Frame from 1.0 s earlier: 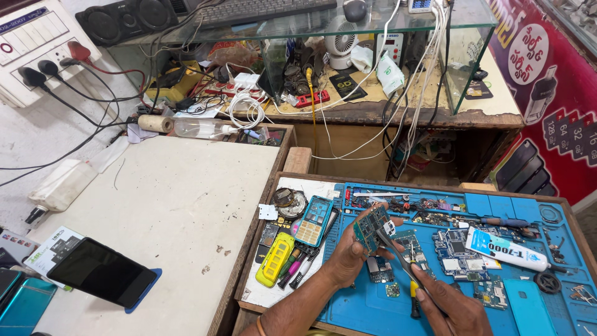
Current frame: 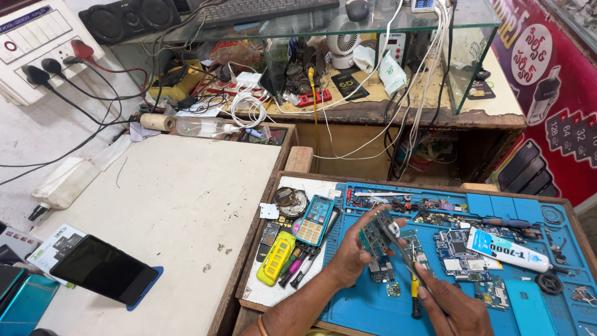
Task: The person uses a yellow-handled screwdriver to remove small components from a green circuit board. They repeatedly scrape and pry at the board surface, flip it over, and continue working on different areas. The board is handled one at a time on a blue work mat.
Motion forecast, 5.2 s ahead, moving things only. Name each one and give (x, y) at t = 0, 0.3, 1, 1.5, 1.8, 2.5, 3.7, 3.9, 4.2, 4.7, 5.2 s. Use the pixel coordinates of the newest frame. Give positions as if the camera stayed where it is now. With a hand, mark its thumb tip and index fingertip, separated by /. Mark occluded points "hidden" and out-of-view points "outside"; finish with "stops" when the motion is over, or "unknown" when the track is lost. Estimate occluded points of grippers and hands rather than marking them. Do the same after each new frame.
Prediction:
green circuit board: (378, 234) (382, 238) (383, 245) (383, 246) (383, 246) (386, 248) (383, 242) (377, 233) (387, 248) (376, 232) (376, 232)
left hand: (360, 259)/(387, 206) (385, 276)/(379, 200) (392, 290)/(378, 202) (392, 290)/(379, 202) (391, 290)/(378, 202) (394, 295)/(382, 206) (388, 284)/(380, 204) (384, 269)/(371, 198) (390, 291)/(384, 206) (386, 270)/(368, 196) (387, 271)/(367, 197)

